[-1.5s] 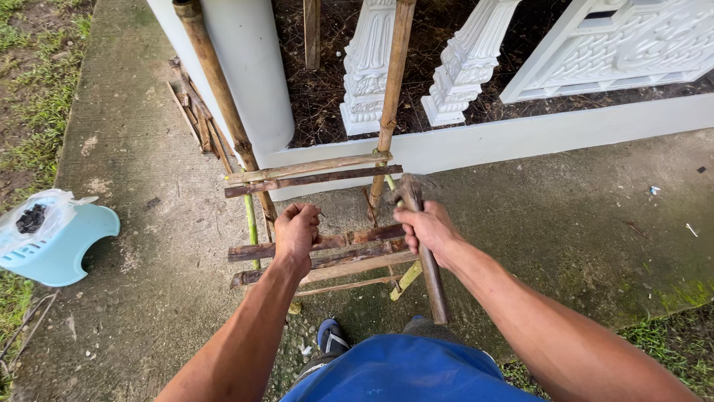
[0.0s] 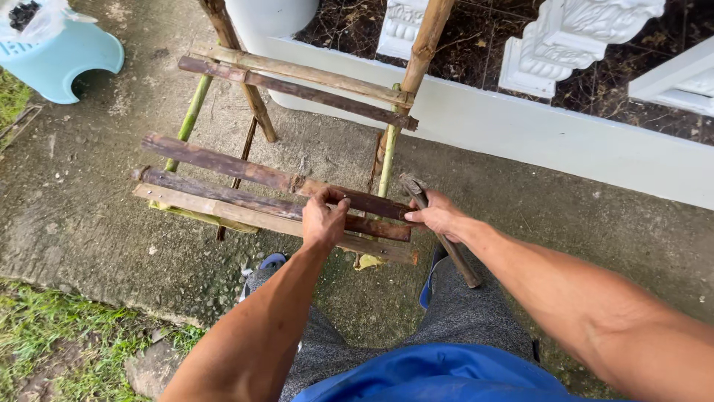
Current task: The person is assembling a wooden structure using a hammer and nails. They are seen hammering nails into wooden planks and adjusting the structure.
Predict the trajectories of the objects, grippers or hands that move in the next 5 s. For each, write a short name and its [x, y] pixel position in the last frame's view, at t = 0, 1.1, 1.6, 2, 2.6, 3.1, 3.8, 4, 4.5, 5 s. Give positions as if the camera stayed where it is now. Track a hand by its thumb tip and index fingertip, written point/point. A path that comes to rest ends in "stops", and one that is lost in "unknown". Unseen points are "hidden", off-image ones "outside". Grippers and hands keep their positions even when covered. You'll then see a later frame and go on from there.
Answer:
claw hammer with wooden handle: [440, 229] [438, 223] [442, 226] [448, 215] [424, 233] [428, 232] [429, 228] [426, 229] [432, 223] [439, 220]
left hand: [345, 201]/[342, 201] [353, 202]/[352, 202] [377, 205]/[374, 204] [378, 203]/[374, 204] [383, 207]/[376, 201] [382, 206]/[376, 203] [384, 205]/[379, 204] [384, 206]/[377, 203] [385, 203]/[381, 201] [384, 206]/[380, 207]
right hand: [406, 216]/[410, 209] [408, 221]/[407, 211] [412, 215]/[414, 208] [422, 201]/[425, 198] [402, 215]/[406, 216] [400, 214]/[404, 216] [410, 211]/[411, 216] [403, 209]/[407, 216] [413, 206]/[413, 210] [418, 201]/[420, 206]

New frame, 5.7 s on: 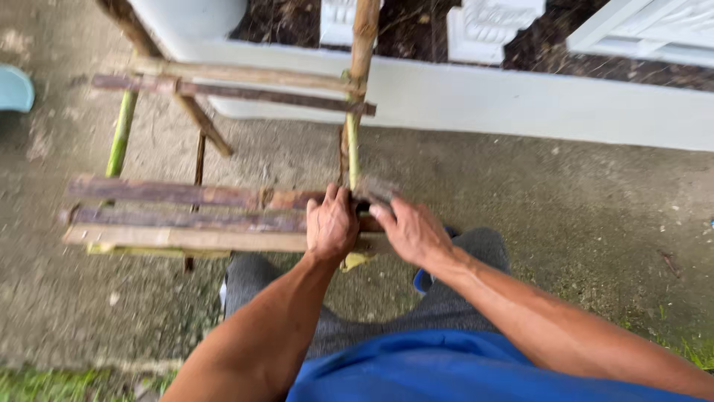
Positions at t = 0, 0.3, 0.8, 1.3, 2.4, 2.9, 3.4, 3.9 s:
claw hammer with wooden handle: [402, 221] [407, 210] [411, 219] [413, 215] [411, 211] [409, 207] [416, 186] [426, 184]
left hand: [353, 202]/[349, 200] [352, 203]/[349, 203] [348, 175]/[342, 183] [360, 187]/[347, 191] [363, 186]/[356, 191] stops
right hand: [372, 209]/[389, 225] [381, 194]/[392, 208] [385, 198]/[397, 199] [387, 194]/[398, 200] [388, 195]/[401, 201] [379, 186]/[381, 190] [400, 166]/[397, 174] [408, 168]/[404, 185]

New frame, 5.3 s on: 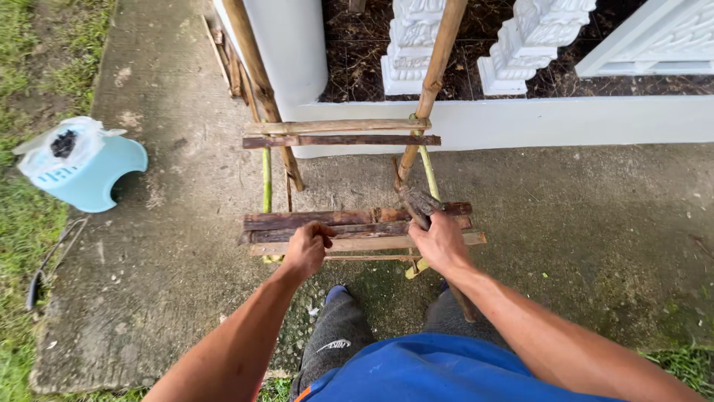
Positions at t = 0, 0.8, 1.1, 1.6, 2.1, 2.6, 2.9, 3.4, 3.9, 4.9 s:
claw hammer with wooden handle: [435, 240] [432, 267] [380, 260] [271, 244] [273, 241] [307, 242] [267, 224] [206, 235] [239, 247] [262, 243]
left hand: [315, 240]/[333, 238] [374, 244]/[373, 221] [333, 228]/[337, 210] [232, 225]/[248, 219] [229, 216]/[233, 213] [234, 189]/[238, 192] [225, 167]/[228, 171] [220, 171]/[222, 172] [264, 200]/[263, 202] [281, 214]/[280, 213]
right hand: [412, 226]/[418, 230] [383, 257]/[393, 239] [334, 254]/[346, 227] [234, 230]/[255, 209] [237, 214]/[251, 208] [285, 199]/[291, 214] [256, 179]/[260, 193] [221, 193]/[221, 207] [248, 219]/[245, 231] [267, 219]/[268, 230]

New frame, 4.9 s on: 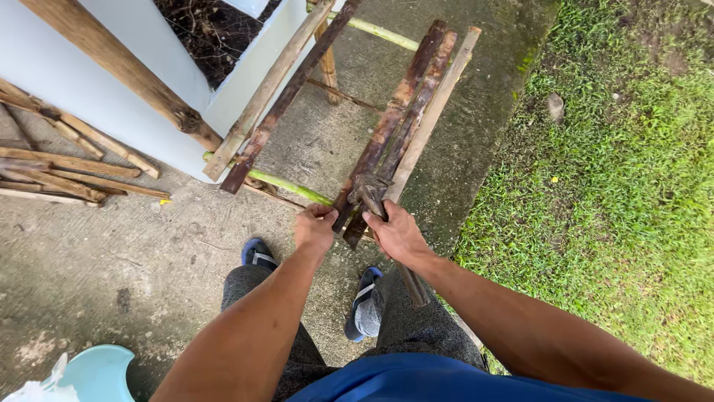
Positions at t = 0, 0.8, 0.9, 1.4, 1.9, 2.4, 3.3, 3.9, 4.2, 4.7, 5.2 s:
claw hammer with wooden handle: [389, 233] [392, 224] [393, 216] [388, 202] [392, 205] [394, 197] [401, 201] [396, 213] [399, 207] [394, 217] [392, 207]
left hand: [335, 213]/[331, 214] [335, 206]/[333, 200] [338, 207]/[335, 201] [338, 206]/[336, 201] [343, 202]/[340, 199] [340, 205]/[338, 201] [343, 207]/[344, 201] [345, 208]/[341, 199] [336, 216]/[338, 199] [344, 208]/[342, 206] [345, 207]/[345, 201]
right hand: [365, 214]/[374, 222] [362, 209]/[376, 211] [364, 204]/[375, 207] [358, 195]/[366, 197] [365, 198]/[377, 200] [368, 190]/[382, 196] [372, 199]/[376, 193] [365, 208]/[371, 195] [370, 199]/[381, 199] [362, 209]/[371, 201] [361, 201]/[375, 198]

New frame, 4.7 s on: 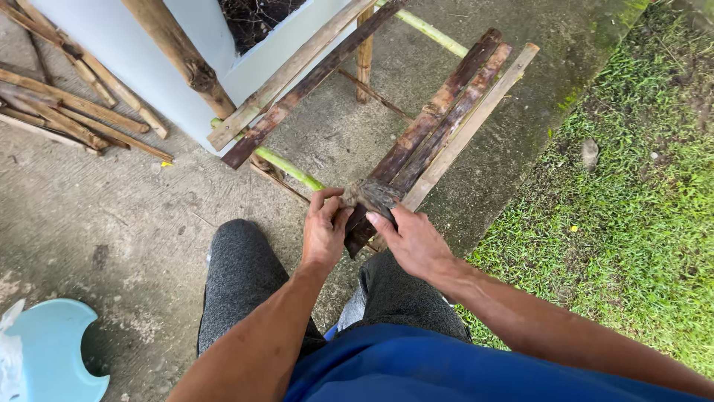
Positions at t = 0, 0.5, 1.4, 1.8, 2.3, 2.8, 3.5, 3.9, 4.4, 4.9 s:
claw hammer with wooden handle: [402, 231] [402, 219] [407, 220] [395, 224] [395, 217] [404, 214] [444, 248] [429, 237] [419, 235] [452, 254]
left hand: [348, 209]/[347, 206] [350, 208]/[352, 201] [325, 184]/[337, 206] [332, 183]/[340, 201] [332, 183]/[337, 203] [334, 183]/[338, 201] [358, 218]/[350, 225] [351, 222]/[330, 215] [354, 222]/[336, 212] [328, 214]/[305, 203]
right hand: [369, 213]/[380, 208] [369, 204]/[385, 205] [375, 206]/[383, 199] [360, 213]/[376, 207] [361, 204]/[374, 194] [372, 198]/[378, 186] [414, 222]/[428, 233] [404, 210]/[433, 215] [399, 217]/[424, 213] [430, 229]/[446, 232]

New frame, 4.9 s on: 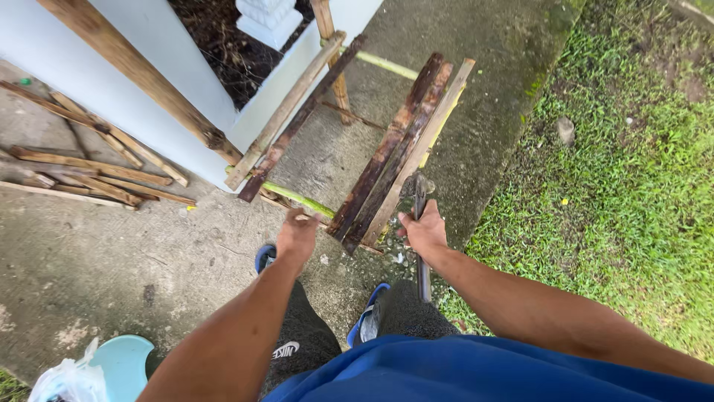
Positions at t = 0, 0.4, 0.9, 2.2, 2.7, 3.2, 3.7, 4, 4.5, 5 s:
claw hammer with wooden handle: [422, 231] [423, 210] [251, 250] outside outside outside outside outside outside outside
left hand: [318, 217]/[300, 212] [252, 214]/[257, 209] [168, 238]/[202, 224] outside outside outside outside outside outside outside
right hand: [401, 215]/[414, 215] [386, 183]/[403, 191] [199, 240]/[216, 219] outside outside outside outside outside outside outside

